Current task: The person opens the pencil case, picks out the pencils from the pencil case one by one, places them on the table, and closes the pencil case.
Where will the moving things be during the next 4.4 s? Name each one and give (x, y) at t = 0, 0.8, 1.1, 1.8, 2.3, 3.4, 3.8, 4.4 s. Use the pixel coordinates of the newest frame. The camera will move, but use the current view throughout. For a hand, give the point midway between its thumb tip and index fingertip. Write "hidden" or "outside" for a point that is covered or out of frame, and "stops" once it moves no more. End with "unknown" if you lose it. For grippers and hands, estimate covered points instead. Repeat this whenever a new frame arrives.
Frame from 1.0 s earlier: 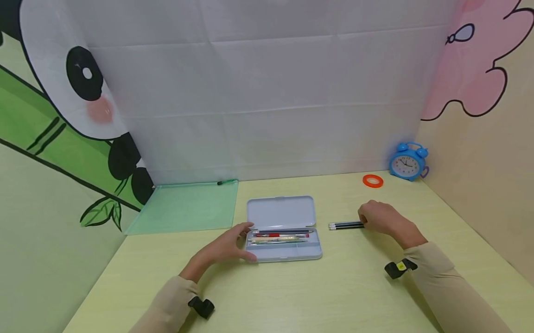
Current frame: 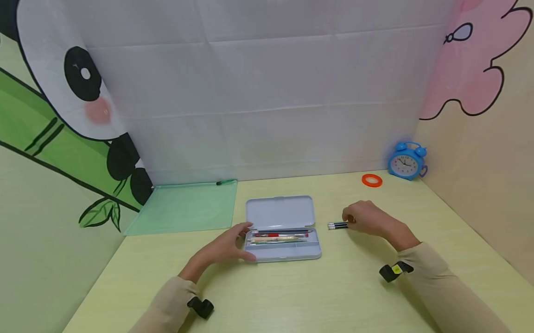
teal striped pencil: (280, 242) (280, 242) (280, 242) (280, 242) (280, 242) (281, 239) (287, 226) (318, 219)
right hand: (337, 224) (295, 240) (293, 241) (292, 242) (291, 242) (288, 240) (294, 229) (322, 220)

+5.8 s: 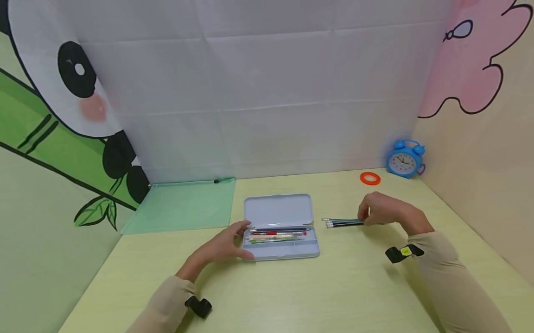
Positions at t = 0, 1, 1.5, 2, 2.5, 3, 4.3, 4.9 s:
teal striped pencil: (351, 220) (360, 230) (358, 230) (357, 228) stops
right hand: (353, 223) (361, 226) (360, 225) (357, 224) (356, 224) (356, 224) (355, 220) (333, 215)

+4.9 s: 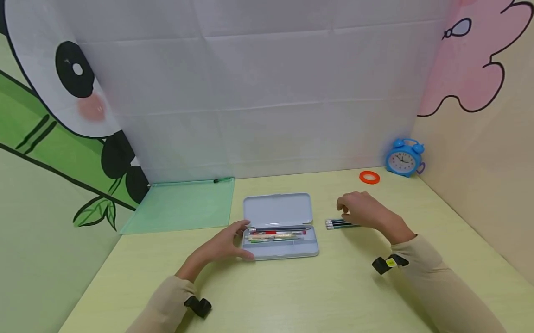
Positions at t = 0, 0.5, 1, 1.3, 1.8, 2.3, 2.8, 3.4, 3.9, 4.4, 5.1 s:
dark navy pencil: (279, 228) (279, 228) (279, 228) (279, 228) (280, 228) (280, 229) (280, 231) (281, 230) (281, 230) (282, 228) (305, 215)
right hand: (333, 215) (315, 219) (292, 228) (286, 230) (284, 234) (284, 233) (284, 232) (281, 233) (282, 232) (284, 229) (306, 216)

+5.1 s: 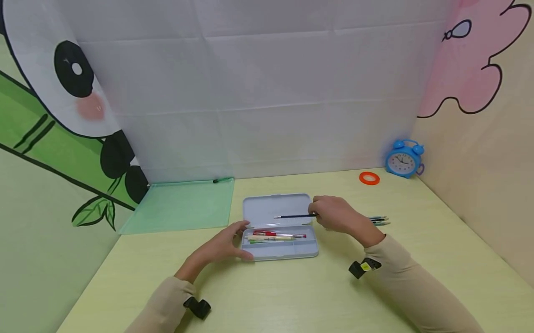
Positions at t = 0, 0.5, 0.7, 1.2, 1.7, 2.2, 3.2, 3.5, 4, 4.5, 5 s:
dark navy pencil: (305, 216) (327, 215) (336, 213) (346, 213) (352, 219) (360, 230) (358, 231) (358, 230) (358, 229) (357, 229) (375, 226)
right hand: (306, 217) (327, 216) (334, 216) (345, 215) (349, 220) (358, 228) (355, 228) (354, 227) (353, 226) stops

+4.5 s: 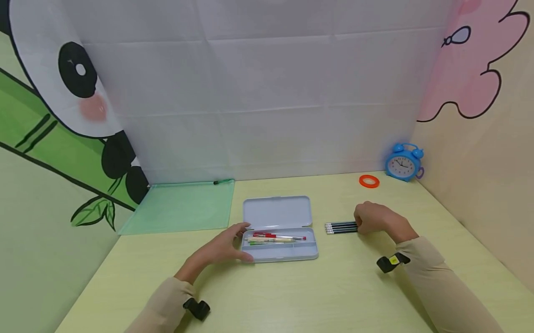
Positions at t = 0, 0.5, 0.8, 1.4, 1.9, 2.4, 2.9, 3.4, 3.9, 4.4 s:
dark navy pencil: (356, 232) (374, 230) stops
left hand: (246, 240) (246, 240) (246, 240) (244, 238) (242, 238) (241, 235) (240, 232) stops
right hand: (351, 229) (349, 230) (347, 229) (335, 223) (319, 218) (309, 217) (306, 215) (302, 211) stops

